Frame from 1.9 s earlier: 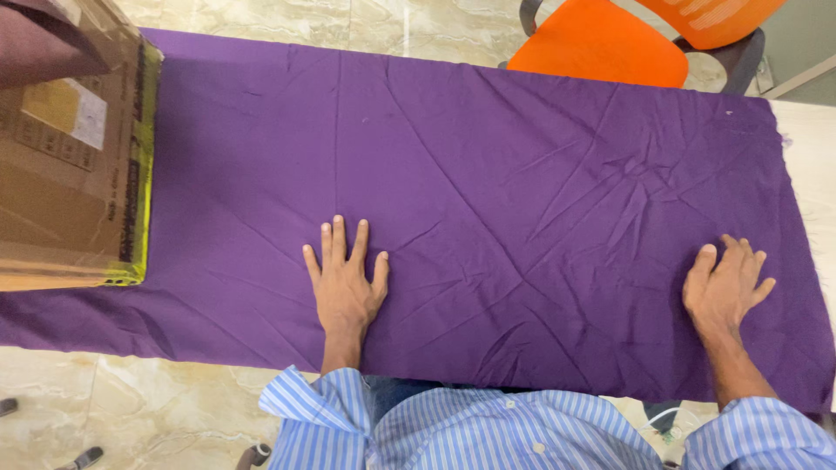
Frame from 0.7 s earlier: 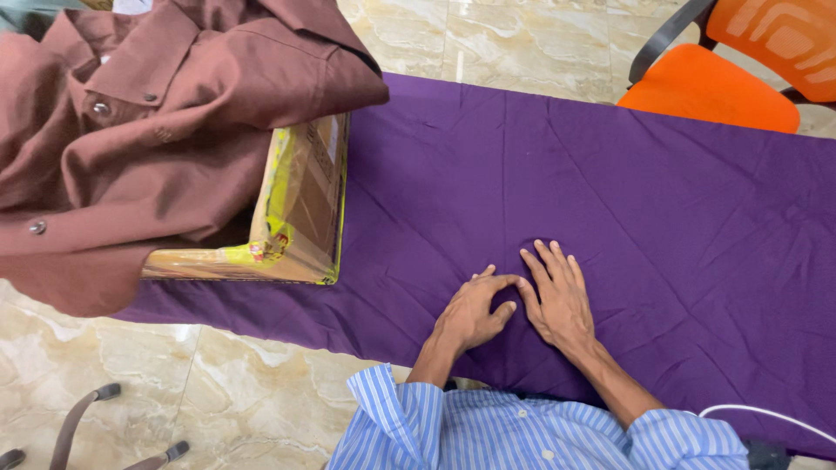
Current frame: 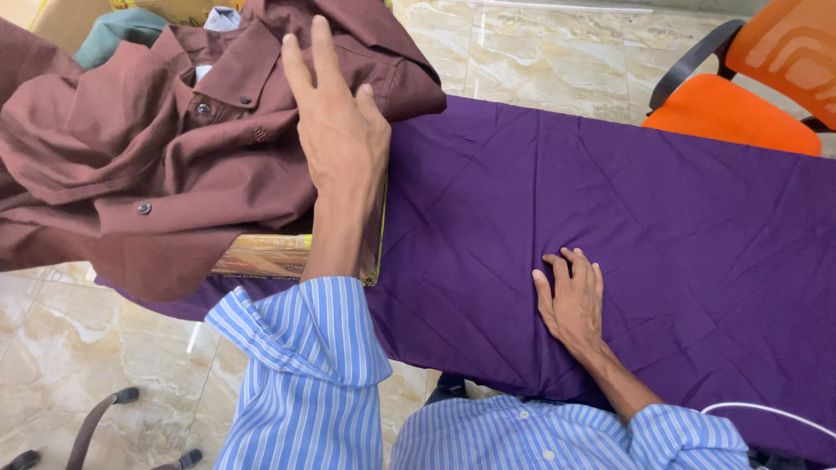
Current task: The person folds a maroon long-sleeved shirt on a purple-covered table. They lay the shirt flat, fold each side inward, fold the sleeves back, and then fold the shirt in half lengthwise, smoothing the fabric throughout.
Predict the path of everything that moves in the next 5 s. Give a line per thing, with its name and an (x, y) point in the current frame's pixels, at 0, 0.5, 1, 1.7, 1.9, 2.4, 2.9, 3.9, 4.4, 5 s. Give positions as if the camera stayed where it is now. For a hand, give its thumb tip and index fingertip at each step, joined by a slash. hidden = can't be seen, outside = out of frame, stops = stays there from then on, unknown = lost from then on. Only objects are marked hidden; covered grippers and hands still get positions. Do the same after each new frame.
maroon long-sleeved shirt: (183, 150) (178, 146) (239, 156) (393, 252) (400, 240) (388, 244) (375, 251) (444, 287) (473, 330) (804, 296)
left hand: (365, 84)/(312, 24) (363, 82)/(343, 103) (548, 232)/(542, 235) (663, 411)/(663, 401) (648, 370)/(633, 366) (629, 285)/(568, 290) (495, 287)/(491, 241) outside/(692, 447) (729, 436)/(764, 385) outside
right hand: (537, 275)/(551, 258) (537, 274)/(552, 257) (550, 264)/(550, 257) (679, 247)/(650, 221) (716, 246)/(655, 235) (641, 282)/(628, 252) (630, 260)/(638, 257) (558, 244)/(581, 204) (496, 343)/(469, 315) outside

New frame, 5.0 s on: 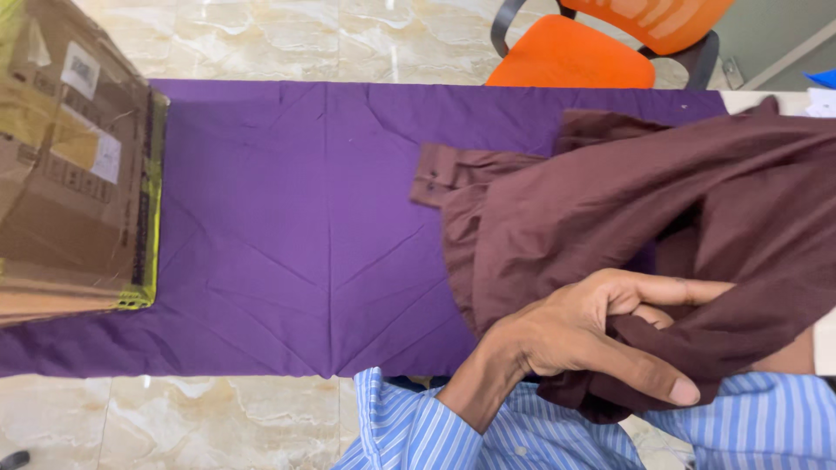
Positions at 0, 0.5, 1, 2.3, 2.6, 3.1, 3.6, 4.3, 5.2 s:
maroon long-sleeved shirt: (627, 209) (728, 285) (429, 246) (459, 216) (428, 224) (430, 228) (442, 223) (450, 225) (458, 263)
left hand: (672, 400)/(708, 313) (645, 374)/(690, 300) (255, 206)/(235, 212) (265, 252)/(280, 228) (229, 244)/(231, 225) (432, 340)/(433, 264) (401, 341)/(398, 291) (402, 316)/(402, 257) (382, 362)/(413, 304)
right hand: (780, 144)/outside (831, 156)/outside (604, 211)/(631, 180) (639, 269)/(672, 251) (671, 274)/(706, 260) (581, 233)/(609, 227) (666, 197)/(656, 200) (618, 237)/(665, 216) (581, 343)/(593, 342)

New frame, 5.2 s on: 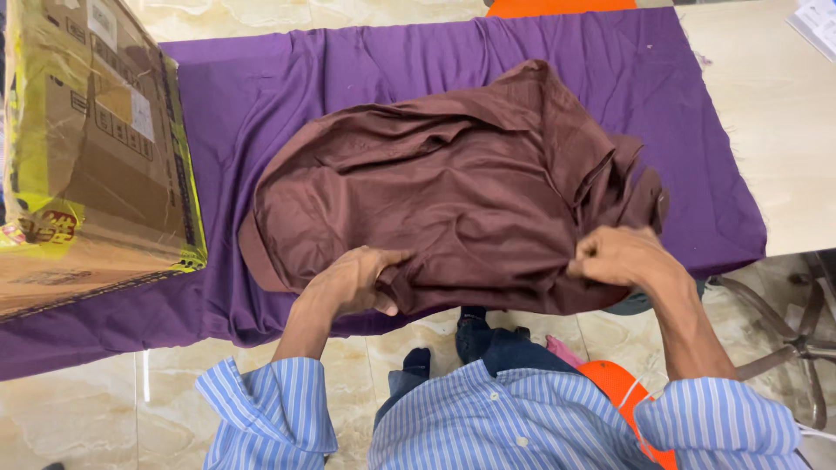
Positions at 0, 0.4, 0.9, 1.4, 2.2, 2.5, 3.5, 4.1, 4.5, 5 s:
maroon long-sleeved shirt: (451, 209) (442, 223) (425, 226) (417, 225) (450, 233) (457, 235) (451, 235) (475, 242) (481, 216) (482, 207)
left hand: (387, 311)/(411, 253) (362, 303)/(387, 299) (340, 314)/(358, 316) (380, 306)/(395, 284) (489, 294)/(486, 228) (455, 253)/(452, 216) (320, 180)/(302, 186) (367, 149)/(337, 150) (259, 85)/(283, 100) (290, 111)/(277, 108)
right hand: (574, 274)/(586, 273) (583, 221)/(644, 184) (614, 206)/(665, 199) (644, 212)/(673, 196) (690, 202)/(716, 190) (685, 195)/(715, 179) (583, 128)/(579, 105) (659, 271)/(658, 258) (782, 182)/(782, 183) (682, 117)/(690, 102)

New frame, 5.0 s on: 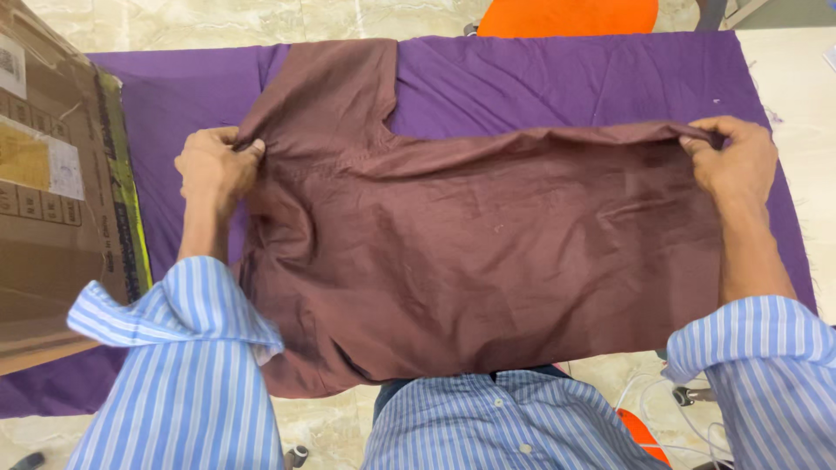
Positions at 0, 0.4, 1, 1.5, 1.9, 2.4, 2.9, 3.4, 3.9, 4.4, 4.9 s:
maroon long-sleeved shirt: (470, 242) (472, 220) (456, 241) (460, 253) (465, 256) (470, 257) (476, 255) (464, 268) (468, 258) (468, 268) (469, 259)
left hand: (264, 144)/(251, 139) (241, 114)/(251, 118) (236, 217)/(248, 188) (246, 211)/(224, 228) (245, 240)/(234, 209) (218, 202)/(233, 189) (223, 193)/(226, 197) (255, 260)/(254, 234) (271, 252)/(270, 206) (280, 237)/(277, 250) (292, 252)/(286, 252)
right hand: (688, 143)/(697, 127) (732, 96)/(729, 102) (708, 172)/(695, 156) (687, 190)/(702, 195) (683, 193)/(683, 191) (722, 127)/(713, 130) (708, 133)/(681, 142) (713, 172)/(705, 171) (690, 157)/(717, 136) (668, 183)/(718, 162) (669, 185)/(724, 166)

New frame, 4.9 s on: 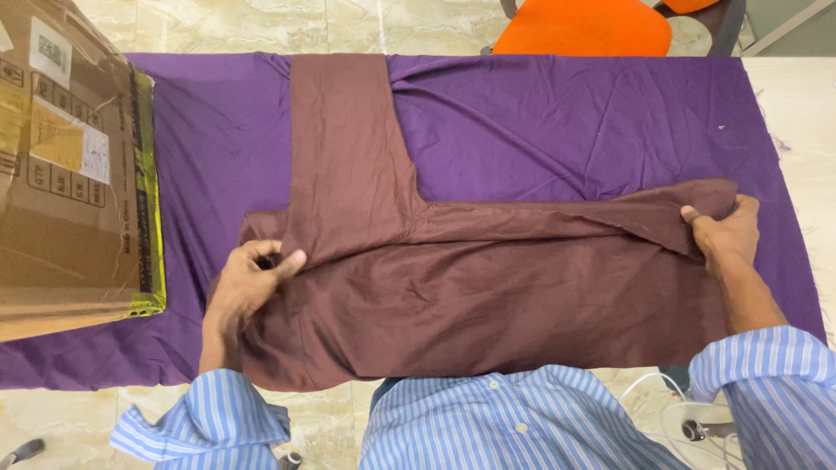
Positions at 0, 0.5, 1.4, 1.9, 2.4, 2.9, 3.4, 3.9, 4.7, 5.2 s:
maroon long-sleeved shirt: (477, 274) (472, 274) (469, 267) (473, 262) (480, 274) (477, 268) (472, 258) (473, 253) (482, 258) (480, 263)
left hand: (301, 258)/(295, 256) (266, 248)/(277, 206) (262, 237)/(267, 224) (247, 194)/(251, 172) (306, 153)/(292, 151) (312, 166)/(297, 171) (319, 173)/(304, 172) (385, 243)/(389, 229) (399, 329)/(404, 324) (447, 238)/(444, 190)
right hand: (680, 212)/(736, 197) (682, 200)/(671, 188) (696, 174)/(708, 175) (703, 162)/(725, 154) (558, 187)/(558, 184) (499, 227)/(499, 222) (498, 225)/(496, 214) (499, 219)/(496, 206) (490, 228)/(488, 214) (486, 231)/(479, 211)

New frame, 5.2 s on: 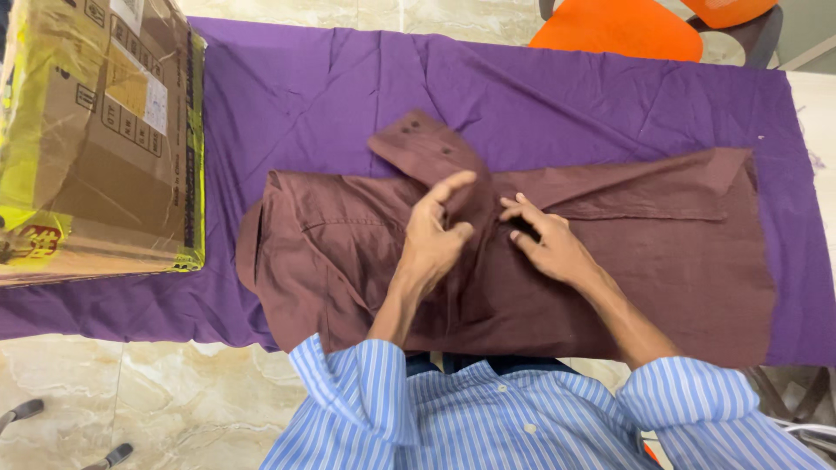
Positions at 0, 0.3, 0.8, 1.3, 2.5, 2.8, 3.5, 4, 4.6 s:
maroon long-sleeved shirt: (503, 261) (507, 259) (505, 257) (508, 259) (510, 256) (509, 239) (505, 257) (516, 256) (516, 256)
left hand: (476, 235)/(478, 185) (482, 299)/(504, 286) (322, 192)/(292, 185) (299, 168)/(306, 192) (274, 141)/(283, 146) (274, 102)/(282, 110) (316, 188)/(287, 128) (461, 197)/(456, 161) (471, 201)/(450, 152)
right hand: (514, 230)/(509, 208) (665, 165)/(581, 156) (583, 248)/(581, 256) (726, 199)/(744, 207) (786, 137)/(772, 156) (792, 125)/(774, 136) (717, 188)/(763, 171) (462, 195)/(465, 160) (701, 175)/(728, 156)

